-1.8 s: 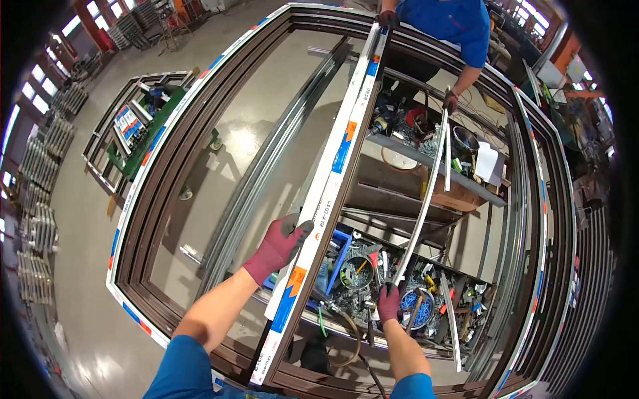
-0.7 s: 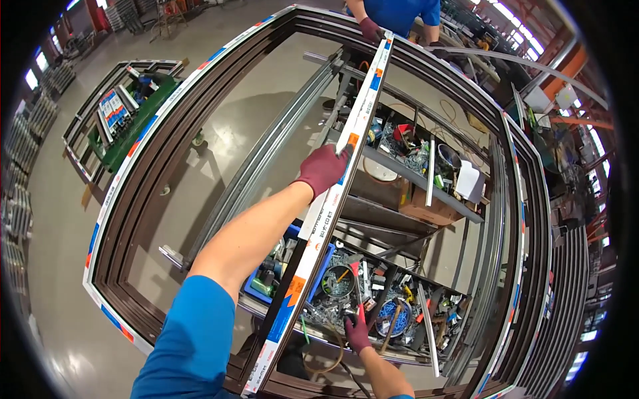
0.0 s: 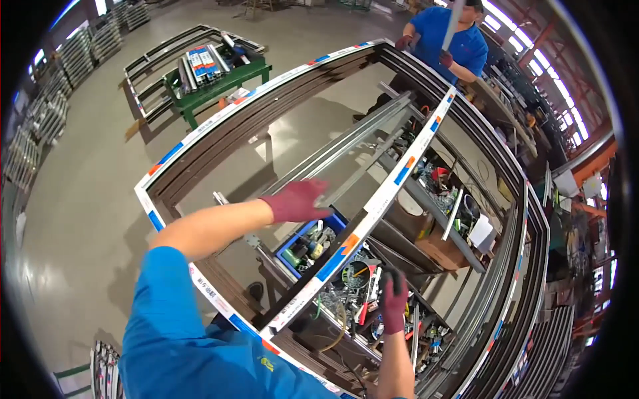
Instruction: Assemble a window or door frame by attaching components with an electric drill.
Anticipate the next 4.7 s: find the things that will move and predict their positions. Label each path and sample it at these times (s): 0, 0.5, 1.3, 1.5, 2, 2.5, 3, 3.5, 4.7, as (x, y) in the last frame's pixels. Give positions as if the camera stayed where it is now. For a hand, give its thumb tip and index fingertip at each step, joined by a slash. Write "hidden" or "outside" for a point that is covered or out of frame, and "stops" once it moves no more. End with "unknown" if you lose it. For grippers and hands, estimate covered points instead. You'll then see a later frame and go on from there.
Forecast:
wooden-handled hammer: (383, 328) (383, 328) (383, 328) (383, 328) (383, 328) (383, 328) (391, 315) (398, 288) (402, 221)
short aluminium profile offcut: hidden hidden hidden hidden hidden hidden hidden (387, 315) (330, 201)
long white trim strip: (454, 20) (454, 20) (276, 76) (279, 77) hidden hidden hidden hidden hidden
left hand: (327, 212)/(324, 183) (185, 134)/(181, 117) (184, 133)/(184, 122) (184, 137)/(182, 127) (187, 139)/(186, 130) (230, 197)/(236, 176) (346, 314)/(357, 296) (384, 316)/(373, 310) (334, 204)/(335, 206)
right hand: (387, 277)/(387, 271) (294, 143)/(293, 146) (254, 81)/(250, 87) (251, 82)/(251, 84) (253, 79)/(257, 88) (382, 305)/(399, 301) (390, 326)/(396, 327) (387, 325)/(397, 313) (368, 225)/(376, 220)

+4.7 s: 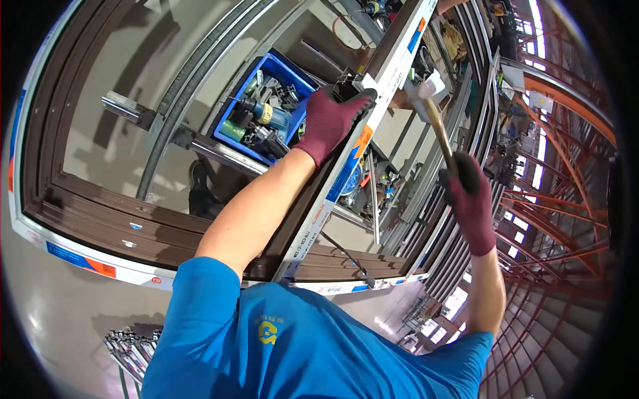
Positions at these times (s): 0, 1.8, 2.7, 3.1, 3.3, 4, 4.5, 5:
wooden-handled hammer: (438, 128) (367, 73) (314, 57) (310, 6) (344, 64) (445, 182) (372, 193) (364, 192)
short aluminium profile offcut: (354, 88) (345, 89) (343, 90) (341, 90) (350, 96) (436, 205) (374, 188) hidden
left hand: (368, 97)/(361, 95) (359, 103)/(334, 100) (359, 105)/(331, 100) (360, 106)/(329, 103) (363, 107)/(338, 103) (434, 218)/(415, 187) (350, 254)/(351, 230) (344, 254)/(338, 233)
right hand: (449, 173)/(449, 156) (419, 89)/(415, 76) (373, 44)/(372, 45) (375, 45)/(382, 49) (389, 74)/(399, 74) (428, 212)/(427, 199) (364, 186)/(364, 192) (319, 169)/(324, 154)

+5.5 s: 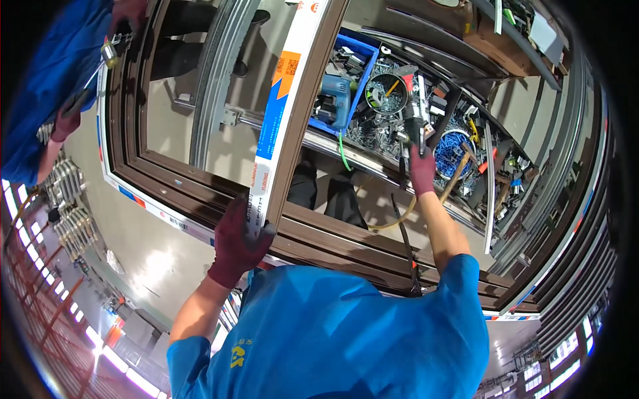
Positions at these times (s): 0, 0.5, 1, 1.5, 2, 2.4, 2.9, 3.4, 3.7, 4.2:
blue electric drill with yellow tape: (335, 90) (335, 90) (335, 90) (393, 114) (332, 232) (157, 110) (193, 20) (245, 31) (258, 36) (255, 35)
left hand: (270, 230)/(250, 198) (272, 229)/(252, 198) (265, 235)/(249, 206) (234, 264)/(207, 220) (178, 375)/(134, 293) (70, 248)/(88, 231) (100, 71)/(117, 71) (162, 44)/(179, 43) (178, 41)/(194, 42) (177, 43)/(192, 46)
right hand: (409, 144)/(414, 144) (399, 138)/(415, 132) (342, 113)/(366, 106) (355, 183)/(373, 169) (241, 293)/(271, 307) (157, 274)/(126, 276) (210, 74)/(236, 40) (250, 73)/(269, 36) (236, 68)/(263, 33) (238, 67)/(265, 33)

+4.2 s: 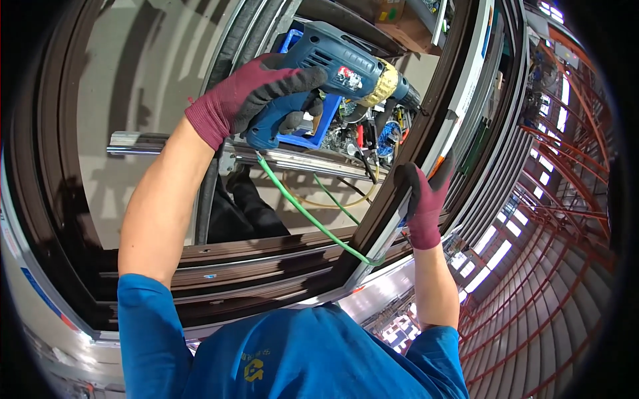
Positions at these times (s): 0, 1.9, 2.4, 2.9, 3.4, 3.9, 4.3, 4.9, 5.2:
blue electric drill with yellow tape: (337, 68) (336, 86) (348, 80) (351, 84) (352, 75) (372, 84) (372, 82) (380, 80) (382, 79)
left hand: (320, 74)/(320, 84) (348, 91)/(330, 104) (358, 90)/(338, 104) (360, 95)/(336, 103) (335, 78)/(336, 92) (345, 87)/(341, 83) (362, 99)/(349, 105) (376, 96)/(358, 108) (377, 96)/(362, 108)
right hand: (415, 167)/(443, 145) (403, 174)/(435, 148) (407, 169)/(444, 146) stops

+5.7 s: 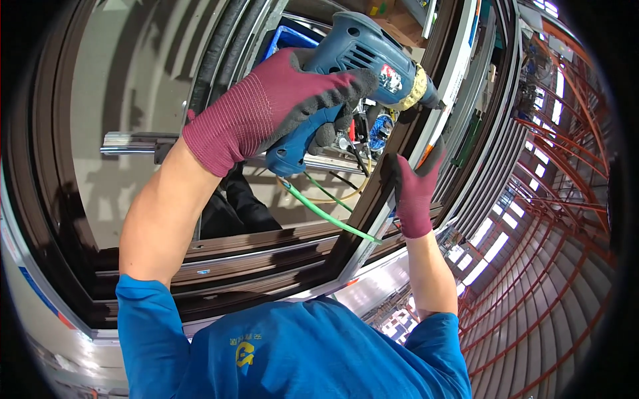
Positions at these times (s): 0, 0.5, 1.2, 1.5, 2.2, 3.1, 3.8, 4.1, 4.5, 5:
blue electric drill with yellow tape: (365, 66) (357, 52) (368, 60) (476, 281) outside outside hidden outside outside outside
left hand: (369, 82)/(348, 101) (352, 67)/(332, 82) (336, 69)/(344, 77) (419, 308)/(428, 236) unknown
right hand: (397, 156)/(435, 132) (392, 150)/(431, 124) (412, 157)/(449, 139) (415, 318)/(462, 214) (488, 78)/(353, 2) outside outside (382, 8)/outside (351, 6)/outside outside

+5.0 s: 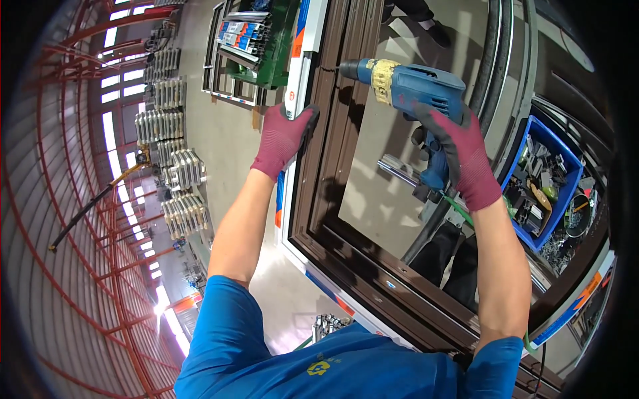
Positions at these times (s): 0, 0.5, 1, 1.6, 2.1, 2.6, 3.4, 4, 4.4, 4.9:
blue electric drill with yellow tape: (419, 90) (411, 86) (409, 86) (415, 89) hidden (589, 266) (539, 190) stops
left hand: (311, 111)/(305, 113) (311, 110)/(304, 112) (311, 111)/(303, 111) (315, 115)/(307, 115) (304, 119)/(287, 104) (537, 360)/(546, 313) (542, 318)/(545, 294) (551, 326)/(551, 314) (550, 323)/(550, 311) (558, 342)/(566, 337)
right hand: (423, 106)/(423, 103) (413, 104)/(415, 99) (410, 101)/(413, 98) (417, 111)/(419, 107) unknown

